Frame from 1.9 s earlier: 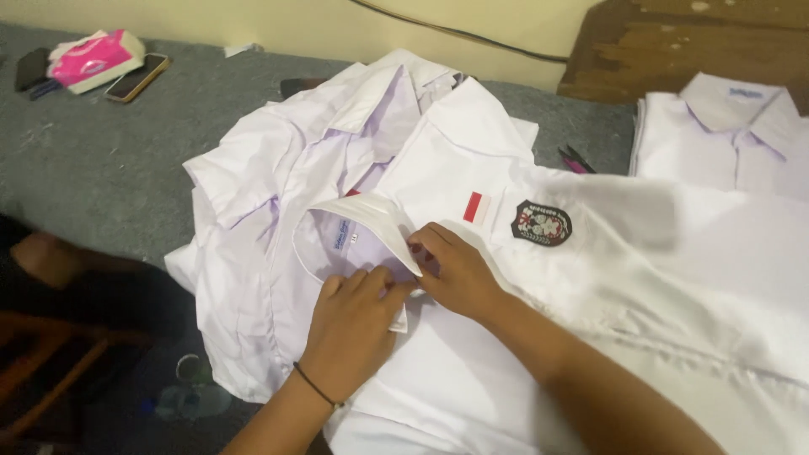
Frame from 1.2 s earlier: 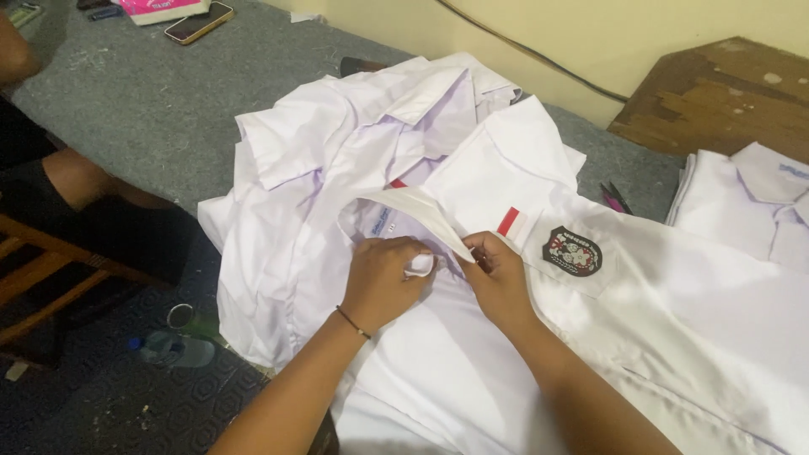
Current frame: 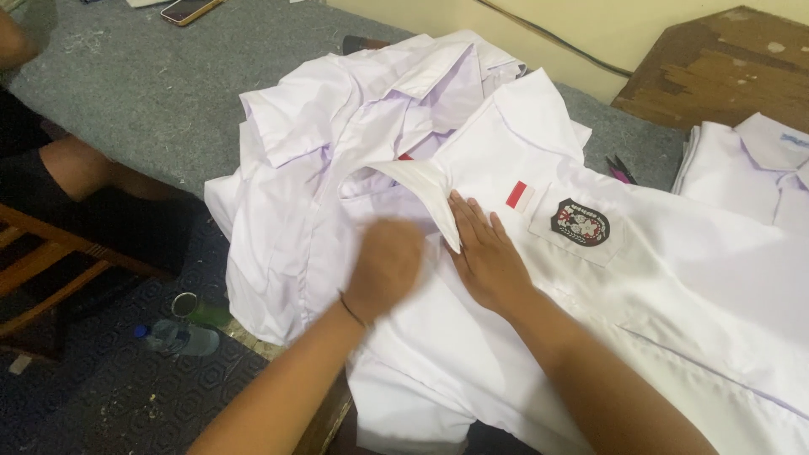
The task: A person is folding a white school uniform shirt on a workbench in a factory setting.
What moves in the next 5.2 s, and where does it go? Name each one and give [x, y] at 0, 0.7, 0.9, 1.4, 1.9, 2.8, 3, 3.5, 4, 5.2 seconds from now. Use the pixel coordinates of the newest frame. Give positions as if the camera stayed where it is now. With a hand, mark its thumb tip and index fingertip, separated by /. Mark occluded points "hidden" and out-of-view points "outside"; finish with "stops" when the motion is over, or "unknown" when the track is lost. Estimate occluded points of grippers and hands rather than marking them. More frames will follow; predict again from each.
left hand: [414, 240]/[419, 239] [466, 299]/[446, 235] [427, 289]/[396, 227] [451, 309]/[440, 250] [438, 248]/[444, 209] [438, 244]/[444, 224] [439, 245]/[445, 226] [446, 250]/[445, 233] [446, 245]/[445, 232] [439, 245]/[436, 240]
right hand: [449, 243]/[451, 205] [452, 247]/[454, 208] [459, 248]/[454, 209] [454, 248]/[454, 209] [473, 226]/[472, 226] [466, 236]/[466, 232] [465, 238]/[464, 236] [460, 239]/[461, 240] [456, 239]/[456, 238] [462, 245]/[464, 240]

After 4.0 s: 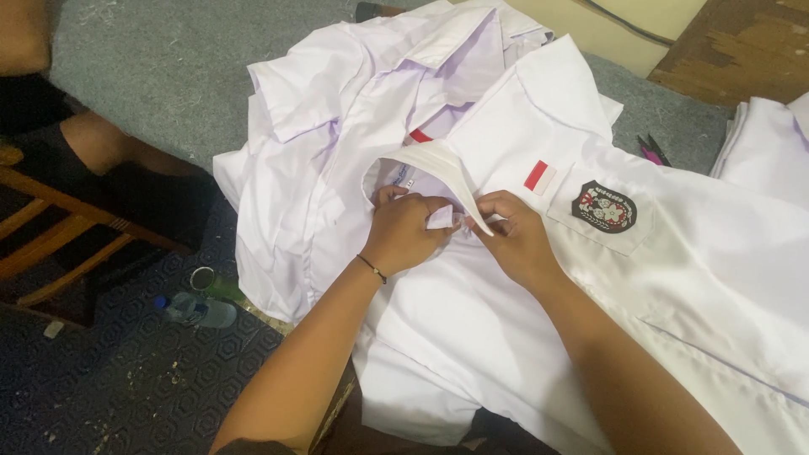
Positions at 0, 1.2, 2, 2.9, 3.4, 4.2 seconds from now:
left hand: [454, 226]/[454, 212] [446, 225]/[443, 219] [450, 223]/[460, 215] [447, 216]/[454, 216] stops

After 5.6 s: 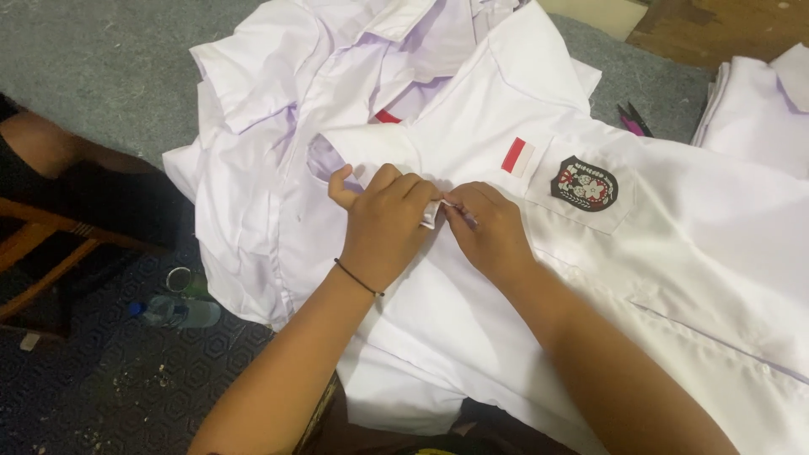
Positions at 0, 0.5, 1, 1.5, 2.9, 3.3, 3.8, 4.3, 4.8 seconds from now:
white school shirt with crest and flag patch: [561, 272] [566, 277] [569, 275] [567, 279] [577, 282] stops
left hand: [428, 205]/[436, 199] [433, 186]/[430, 196] [435, 198]/[437, 202] [414, 202]/[418, 207] [482, 261]/[484, 252] [488, 251]/[490, 251] [501, 251]/[497, 255] stops
right hand: [450, 208]/[450, 201] [451, 206]/[447, 195] [451, 207]/[444, 196] [458, 218]/[459, 213] [506, 244]/[505, 231] [501, 239]/[501, 233] [512, 240]/[502, 245] [509, 243]/[498, 246] [505, 249]/[501, 238]

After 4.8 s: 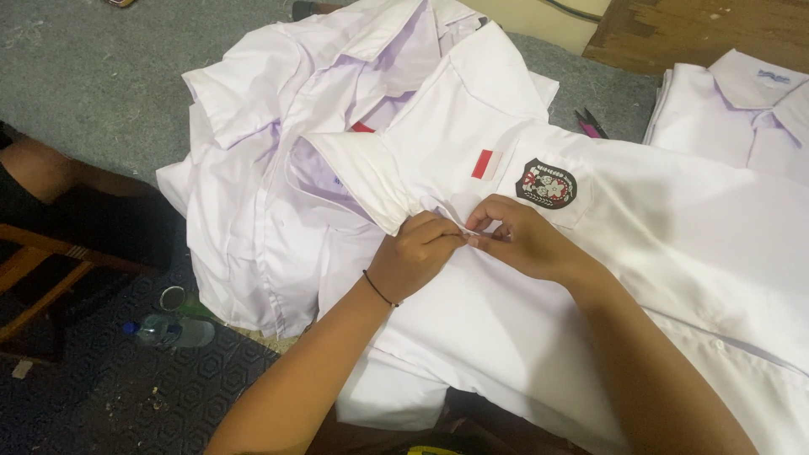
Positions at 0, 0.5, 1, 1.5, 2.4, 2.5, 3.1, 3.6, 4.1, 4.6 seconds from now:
white school shirt with crest and flag patch: [535, 265] [534, 266] [534, 267] [533, 268] [554, 274] [553, 273] [552, 276] [553, 279] [557, 272] [558, 266]
left hand: [467, 236]/[460, 243] [466, 231]/[466, 221] [456, 231]/[455, 235] [454, 231]/[452, 240] [421, 231]/[427, 206] [410, 244]/[409, 209] [347, 221]/[386, 210] [353, 235]/[389, 216] [537, 262]/[542, 252] [539, 260]/[537, 257]
right hand: [472, 239]/[468, 231] [475, 239]/[470, 232] [476, 231]/[480, 234] [478, 231]/[483, 237] [705, 348]/[701, 322] [728, 352]/[723, 337] [781, 344]/[780, 338] [779, 355]/[781, 346] [559, 287]/[559, 276] [543, 271]/[543, 262]

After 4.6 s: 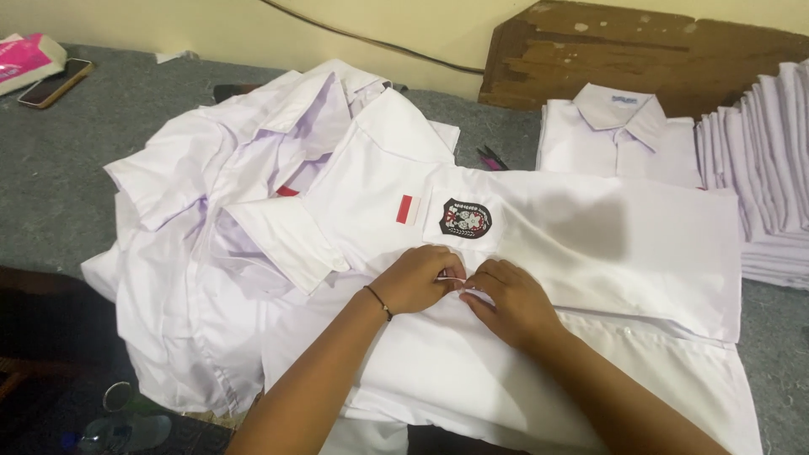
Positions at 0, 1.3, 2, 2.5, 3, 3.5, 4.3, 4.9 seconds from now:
left hand: [460, 286]/[459, 283] [456, 275]/[459, 280] [459, 285]/[460, 283] [459, 278]/[458, 280] [459, 280]/[459, 286] [453, 283]/[466, 278] [448, 278]/[444, 274] [495, 293]/[507, 281]
right hand: [467, 295]/[466, 287] [470, 295]/[471, 288] [472, 288]/[474, 284] [472, 289]/[480, 290] [471, 289]/[479, 289] [473, 291]/[477, 292] [500, 300]/[497, 300] [549, 320]/[551, 313]

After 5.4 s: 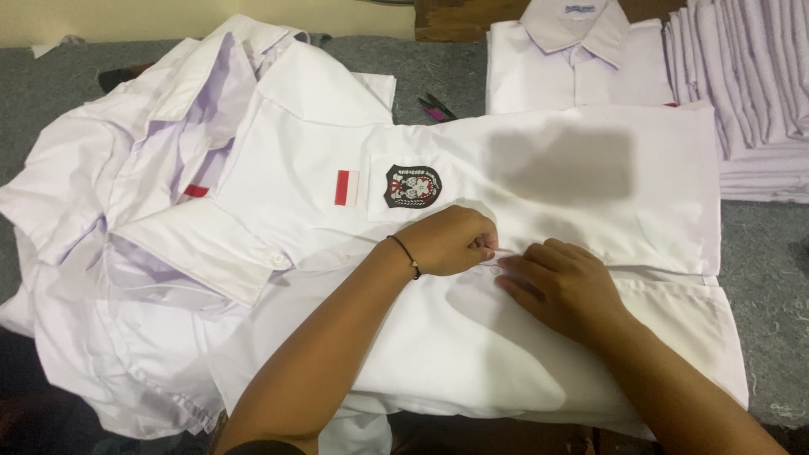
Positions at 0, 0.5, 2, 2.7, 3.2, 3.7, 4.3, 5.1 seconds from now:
left hand: [489, 256]/[486, 256] [490, 254]/[490, 257] [491, 255]/[491, 256] [491, 267]/[492, 261] [484, 264]/[482, 261] [491, 272]/[491, 272] [472, 285]/[485, 280] [595, 278]/[596, 271]
right hand: [507, 278]/[511, 270] [502, 271]/[509, 264] [505, 268]/[509, 262] [504, 267]/[508, 261] [508, 269]/[510, 270] [512, 269]/[508, 273] [560, 280]/[536, 267] [615, 288]/[615, 279]

